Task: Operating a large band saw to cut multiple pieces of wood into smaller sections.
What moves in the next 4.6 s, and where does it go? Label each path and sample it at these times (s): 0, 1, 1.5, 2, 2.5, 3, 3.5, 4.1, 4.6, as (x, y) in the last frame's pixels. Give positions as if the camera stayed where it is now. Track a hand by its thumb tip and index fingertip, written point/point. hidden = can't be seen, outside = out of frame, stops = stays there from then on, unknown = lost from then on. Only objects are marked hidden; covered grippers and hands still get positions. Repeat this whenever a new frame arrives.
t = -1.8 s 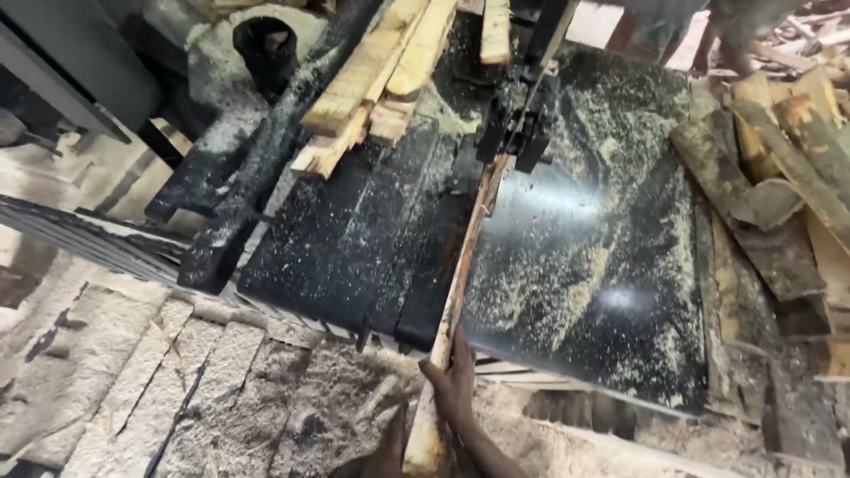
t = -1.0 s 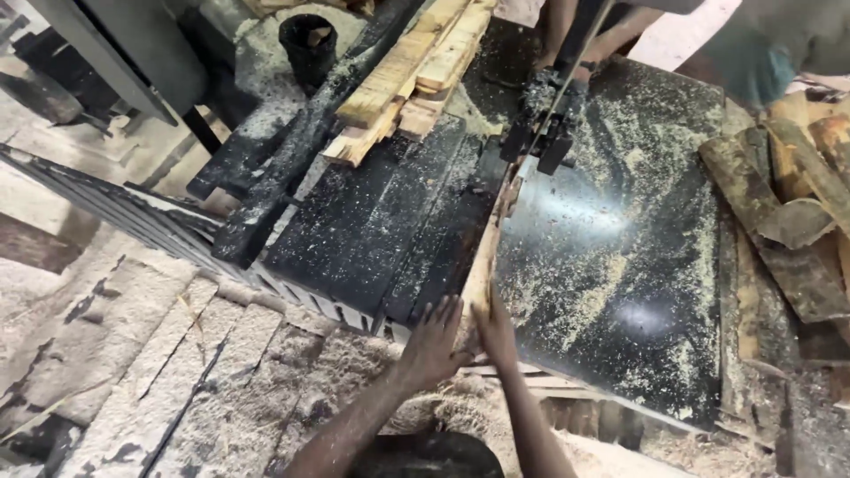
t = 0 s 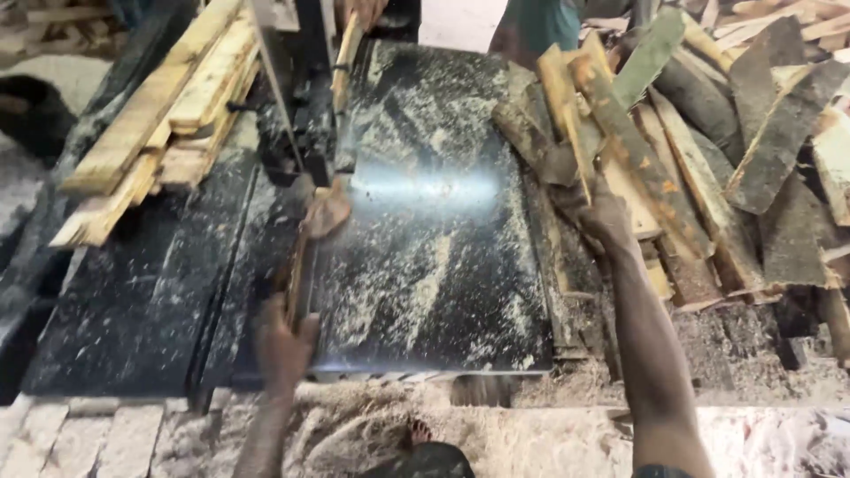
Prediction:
thin yellow-brown wood slab: (567, 117) (257, 322) (285, 267) (299, 264) (265, 288) (238, 289) (236, 288) (198, 300) (198, 300)
bark slab with orange spots: (640, 157) (640, 157) (640, 157) (633, 159) (480, 282) (426, 288) (421, 300) (323, 434) (301, 445)
left hand: (320, 319)/(284, 300) (273, 440)/(272, 423) (290, 356)/(288, 343) (294, 351)/(282, 332) (291, 358)/(284, 344) (289, 352)/(282, 345) (289, 334)/(284, 329) outside outside
right hand: (571, 231)/(589, 191) (271, 386)/(298, 344) (302, 327)/(309, 307) (644, 239)/(669, 200) (467, 373)/(499, 335) (426, 376)/(465, 346) (402, 390)/(447, 342) outside outside/(306, 477)

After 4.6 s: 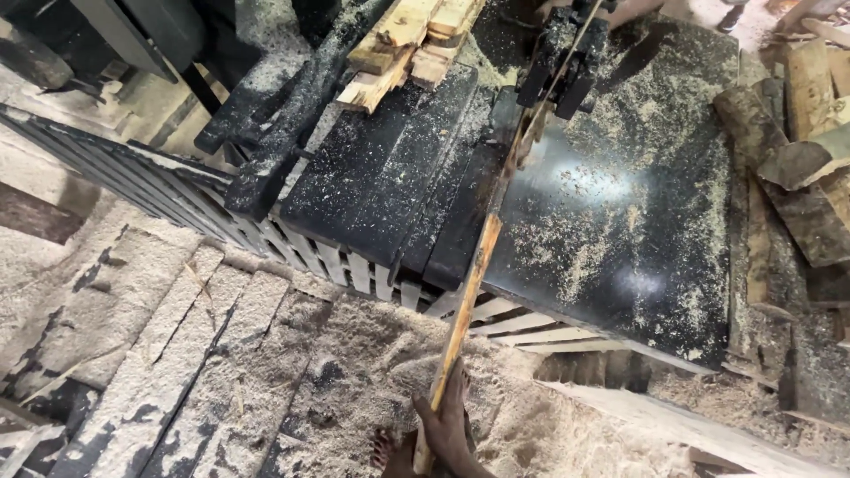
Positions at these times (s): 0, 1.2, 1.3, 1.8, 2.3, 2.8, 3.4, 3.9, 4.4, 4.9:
bark slab with orange spots: (460, 332) (485, 221) (488, 208) (495, 190) (507, 161) (508, 151) hidden hidden hidden hidden
curved slab with green bark: (813, 159) (813, 159) (813, 159) (813, 159) (813, 159) outside (575, 272) (483, 234) (497, 181) (503, 178)
left hand: outside/(425, 443) (459, 352)/(444, 301) (462, 324)/(449, 276) (474, 290)/(468, 259) (497, 205)/(494, 188) (473, 308)/(466, 278) (516, 379)/(509, 357) (447, 355)/(448, 329) (468, 274)/(457, 250) (474, 293)/(463, 238)
right hand: (415, 392)/(463, 358) (452, 262)/(489, 246) (458, 244)/(495, 229) (472, 269)/(486, 245) (519, 201)/(527, 179) (727, 151)/(772, 132) (528, 371)/(552, 341) (443, 272)/(486, 248) (461, 216)/(502, 193) (499, 251)/(489, 257)

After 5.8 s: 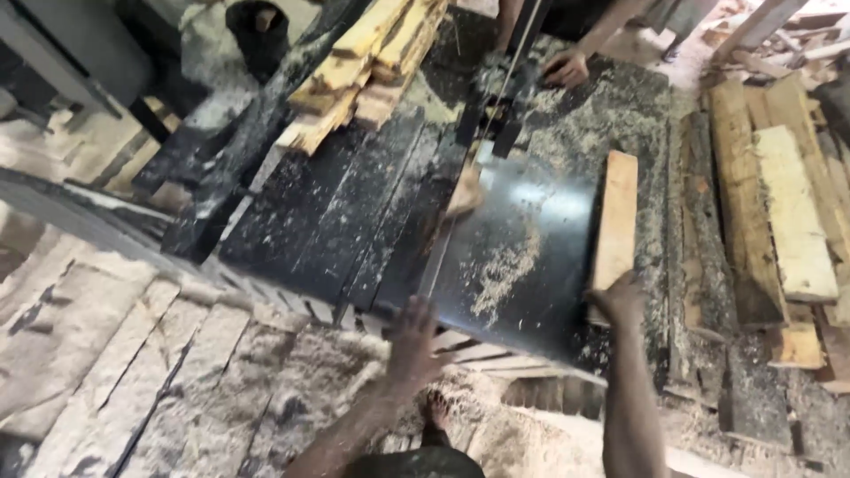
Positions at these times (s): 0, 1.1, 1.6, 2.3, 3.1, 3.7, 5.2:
short flat slab with dark bark: (615, 232) (443, 217) (453, 215) (478, 185) (478, 185) hidden hidden
long thick bark-edged slab: (704, 219) (704, 219) (704, 219) (710, 220) (478, 371) (415, 304) (444, 221)
left hand: (462, 356)/(435, 296) (433, 318)/(419, 269) (428, 290)/(430, 277) (429, 308)/(412, 270) outside (391, 471)/(382, 416) (451, 285)/(429, 224)
right hand: (581, 295)/(635, 272) (417, 261)/(445, 255) (439, 295)/(446, 279) (676, 289)/(729, 292) outside (368, 418)/(412, 357) (437, 264)/(459, 233)

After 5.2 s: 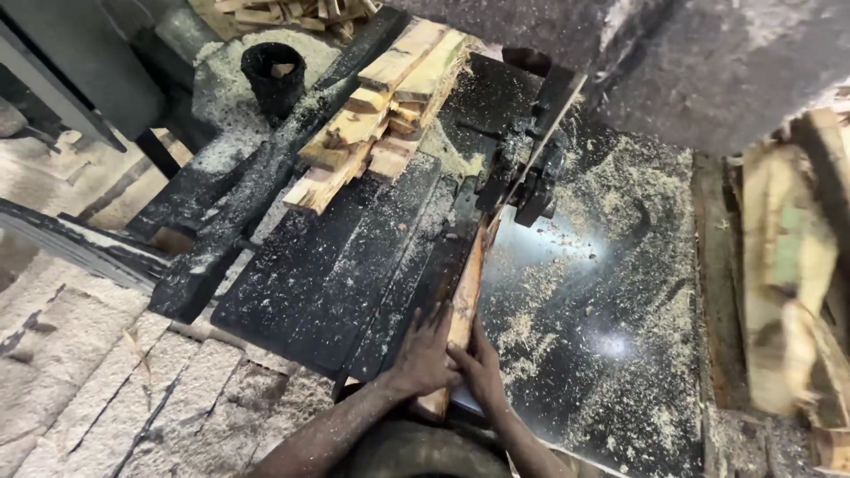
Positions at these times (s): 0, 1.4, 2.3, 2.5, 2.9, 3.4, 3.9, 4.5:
long thick bark-edged slab: (462, 303) (494, 265) (499, 235) (499, 235) hidden hidden hidden hidden
short green slab with red patch: hidden (669, 203) (665, 215) (606, 297) (472, 450) (441, 330) (452, 287) (474, 254)
left hand: (466, 374)/(444, 301) (451, 337)/(439, 298) (445, 341)/(438, 309) (470, 401)/(464, 367) outside outside/(393, 425) (436, 397)/(424, 350) (444, 329)/(444, 320)
right hand: (451, 348)/(475, 311) (551, 188)/(542, 207) (581, 260)/(599, 243) (528, 369)/(552, 340) outside (405, 376)/(448, 350) (431, 323)/(452, 306) (453, 289)/(457, 282)

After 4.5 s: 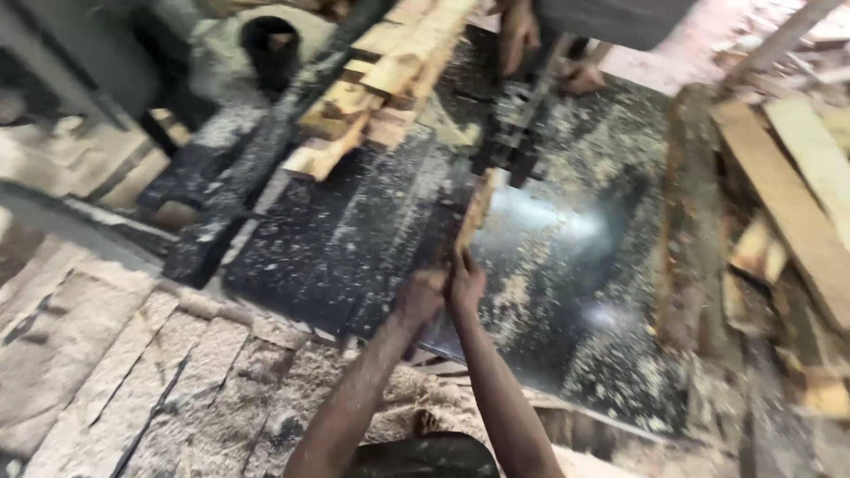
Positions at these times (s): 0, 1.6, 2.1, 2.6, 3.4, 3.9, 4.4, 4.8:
long slab with mottled orange bark: (685, 219) (410, 414) (435, 354) (455, 306) (480, 252) (506, 226) (486, 231) (486, 231)
tan plank with flared end: (784, 212) (784, 212) (784, 212) (784, 212) (784, 212) (817, 235) (653, 298) (481, 410)
right hand: (456, 252)/(459, 247) outside unknown

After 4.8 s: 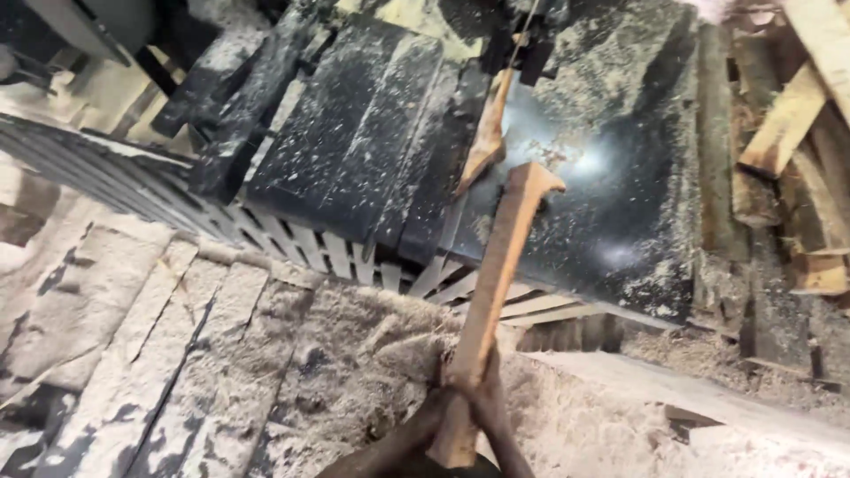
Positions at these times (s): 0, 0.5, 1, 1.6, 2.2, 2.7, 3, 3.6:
tan plank with flared end: (494, 299) (433, 291) (454, 210) (471, 178) (491, 129) stops
narrow olive-brown bark slab: (715, 146) (715, 146) (715, 146) (715, 146) (715, 146) (721, 138) (626, 231) (456, 316)
left hand: (455, 392)/(475, 398) (399, 369)/(411, 356) (424, 312)/(417, 292) (434, 303)/(433, 284) (467, 170)/(459, 161) (457, 225)/(434, 190) (514, 301)/(501, 271) unknown
right hand: (452, 378)/(493, 339) (394, 379)/(436, 322) (411, 275)/(452, 239) (442, 284)/(452, 265) (479, 174)/(509, 144) (701, 217)/(762, 215) (561, 334)/(571, 314) (383, 434)/(448, 381)

